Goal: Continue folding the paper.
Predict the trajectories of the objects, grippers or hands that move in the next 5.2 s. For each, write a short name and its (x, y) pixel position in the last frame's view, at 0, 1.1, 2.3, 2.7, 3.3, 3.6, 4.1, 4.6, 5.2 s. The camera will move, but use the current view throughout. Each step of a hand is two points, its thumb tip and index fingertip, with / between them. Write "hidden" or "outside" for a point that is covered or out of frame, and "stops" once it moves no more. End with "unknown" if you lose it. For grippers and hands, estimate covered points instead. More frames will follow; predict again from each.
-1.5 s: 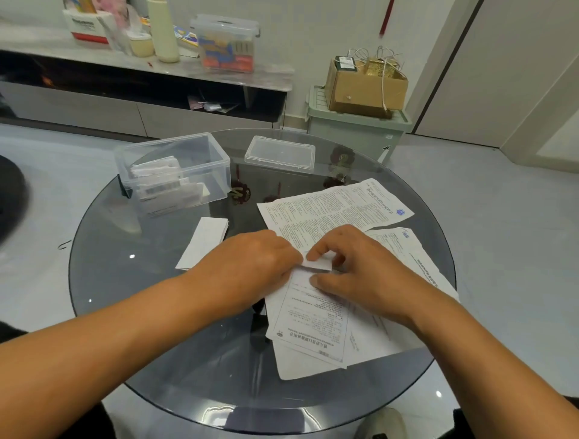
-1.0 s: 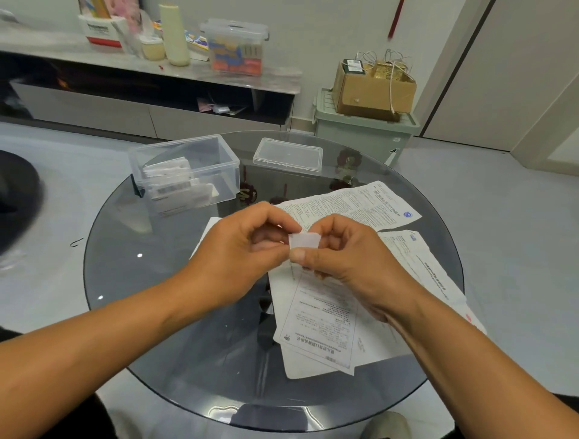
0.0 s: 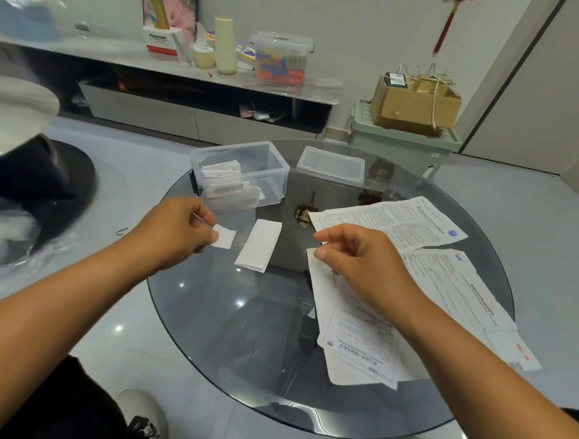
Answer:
small folded white paper: (220, 236) (233, 244) stops
small printed paper slip: (360, 339) (376, 313) (372, 298) (369, 297) (369, 308) (365, 304) (359, 288) (351, 281) (338, 281)
left hand: (216, 234)/(214, 227) (351, 327)/(357, 318) (361, 320)/(367, 256) (348, 326)/(352, 316) (366, 346)/(365, 304) (363, 306)/(339, 310) (360, 309)/(350, 287) (331, 295)/(336, 297) (348, 295)/(344, 277)
right hand: (319, 249)/(316, 238) (370, 268)/(359, 261) (372, 313)/(387, 283) (374, 285)/(384, 323) (384, 293)/(379, 256) (374, 295)/(371, 270) (361, 282)/(378, 284) (360, 275)/(354, 269) (350, 288)/(341, 285)

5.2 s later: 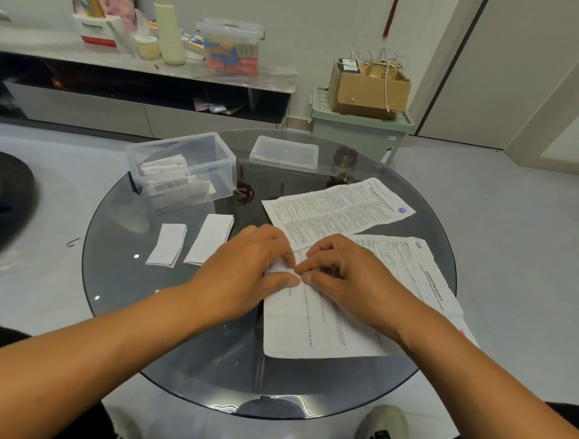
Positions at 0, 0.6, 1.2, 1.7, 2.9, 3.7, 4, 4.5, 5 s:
small printed paper slip: (286, 267) (226, 289) hidden hidden (191, 249) stops
printed leaflet with blue logo: (337, 211) (337, 211) (351, 212) (290, 233) (279, 264) (275, 261) (268, 263) (275, 255) (279, 256)
left hand: (300, 280)/(297, 262) (246, 290)/(237, 275) (224, 261)/(213, 268) (265, 285)/(273, 205) (285, 300)/(271, 221) (282, 298)/(284, 247) (248, 299)/(285, 271) (250, 247)/(270, 233) (265, 264)/(278, 246)
right hand: (303, 273)/(295, 270) (306, 258)/(301, 249) (301, 230)/(314, 236) (315, 266)/(304, 255) (303, 236)/(312, 249) (291, 255)/(302, 202) (271, 297)/(274, 250) (305, 271)/(291, 218) (283, 268)/(283, 237)

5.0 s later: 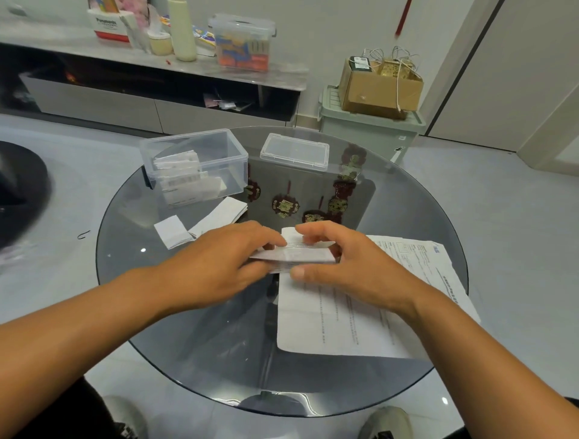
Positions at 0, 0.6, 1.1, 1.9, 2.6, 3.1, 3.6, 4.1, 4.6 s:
printed leaflet with blue logo: (294, 254) (296, 252) (298, 256) (274, 246) (263, 219) (300, 230) stops
large printed form with red mark: (371, 296) (371, 296) (371, 296) (385, 286) (381, 287) (378, 300) (378, 301) (386, 305) (386, 326)
left hand: (276, 262)/(289, 244) (277, 267)/(275, 264) (278, 278)/(294, 267) (285, 280)/(281, 248) (264, 231)/(261, 205) (320, 292)/(321, 239) (339, 342)/(336, 280) (374, 308)/(361, 293) (336, 335)/(355, 313)
right hand: (294, 266)/(295, 235) (301, 247)/(310, 222) (317, 247)/(319, 231) (292, 276)/(286, 242) (308, 283)/(290, 270) (336, 247)/(324, 231) (359, 242)/(345, 244) (388, 276)/(365, 280) (444, 333)/(417, 297)

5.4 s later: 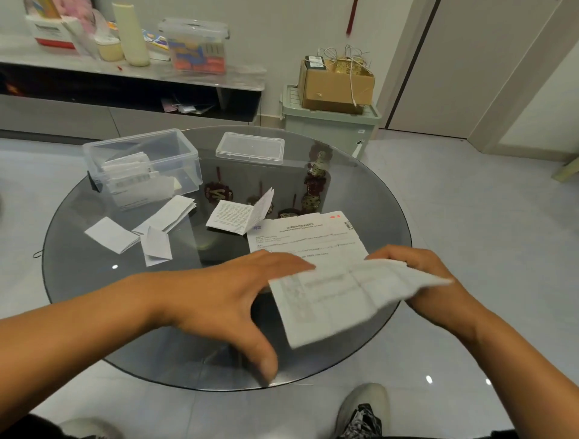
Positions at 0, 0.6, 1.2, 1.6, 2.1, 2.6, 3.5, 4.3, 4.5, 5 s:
large printed form with red mark: (327, 276) (311, 246) (309, 251) (310, 240) (304, 239) (294, 270) (277, 247) (275, 245) (270, 245) (258, 220)
left hand: (273, 366)/(322, 265) (281, 254)/(265, 184) (277, 270)/(312, 249) (290, 257)/(298, 222) (266, 244)/(282, 214) (293, 293)/(300, 245) (277, 261)/(274, 208) (261, 237)/(258, 228) (257, 246)/(261, 236) (245, 238)/(245, 236)
right hand: (372, 281)/(361, 274) (335, 247)/(362, 193) (323, 285)/(316, 253) (340, 248)/(337, 216) (330, 234)/(338, 214) (302, 255)/(319, 250) (286, 252)/(286, 218) (269, 275)/(273, 251) (269, 252)/(277, 250) (253, 214)/(262, 220)

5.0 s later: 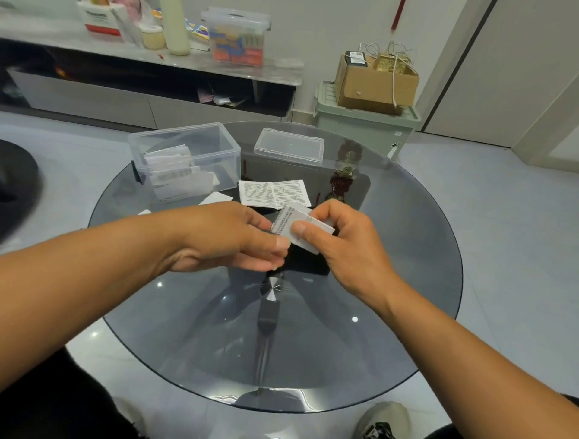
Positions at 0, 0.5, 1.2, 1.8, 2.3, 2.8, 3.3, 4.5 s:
long folded white paper: (215, 198) (215, 198) (215, 198) (215, 198) (215, 198) (215, 198) hidden (256, 209)
printed leaflet with blue logo: (274, 194) (269, 192) (259, 193) (284, 211) (286, 210) (268, 225) (266, 224) (292, 195)
large printed form with red mark: (301, 227) (254, 228) (257, 217) (262, 230) (281, 239) (268, 241) (265, 231) (293, 199)
left hand: (288, 247)/(285, 242) (248, 230)/(253, 226) (252, 215)/(263, 207) (261, 200)/(286, 204) (276, 234)/(288, 219) (265, 214)/(281, 213) (246, 211)/(243, 197) (251, 206)/(268, 201)
right hand: (296, 221)/(306, 228) (275, 207)/(278, 191) (260, 203)/(255, 191) (283, 216)/(292, 204) (299, 209)/(285, 202) (281, 222)/(268, 200) (279, 230)/(277, 236) (299, 197)/(292, 199)

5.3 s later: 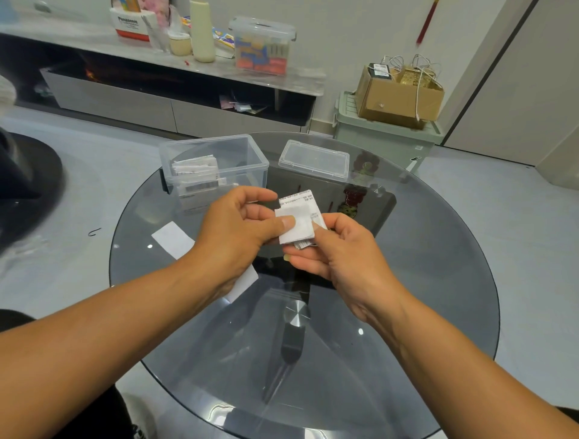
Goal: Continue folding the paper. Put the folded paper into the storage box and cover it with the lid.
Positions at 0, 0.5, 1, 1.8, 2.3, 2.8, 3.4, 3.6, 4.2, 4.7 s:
small folded white paper: (173, 239) (173, 239) hidden hidden (183, 250) (255, 217) (277, 237) (282, 229) hidden hidden
long folded white paper: (295, 223) (300, 227) (309, 226) hidden hidden hidden hidden hidden hidden hidden
small printed paper slip: (241, 284) (241, 284) (251, 265) hidden hidden hidden hidden hidden hidden hidden
large printed form with red mark: (305, 213) (299, 223) (308, 224) (291, 233) (288, 233) (303, 232) (304, 220) (304, 223) (289, 235) (316, 152)
clear plastic storage box: (214, 170) (214, 170) (214, 170) (214, 170) (214, 170) (214, 170) (214, 170) (214, 170) (226, 169) (268, 229)
left hand: (290, 223)/(276, 197) (288, 234)/(287, 212) (253, 272)/(244, 268) (242, 225)/(225, 219) (188, 250)/(172, 240) (257, 216)/(261, 213) (282, 235)/(289, 234) (281, 229)/(275, 232) (229, 186)/(225, 147) (246, 244)/(264, 239)
right hand: (308, 222)/(302, 223) (298, 220)/(302, 230) (308, 225)/(314, 236) (300, 231)/(311, 236) (287, 232)/(302, 248) (303, 222)/(299, 230) (297, 211)/(301, 218) (307, 210)/(300, 223) (297, 237)/(307, 244) (311, 161)/(322, 173)

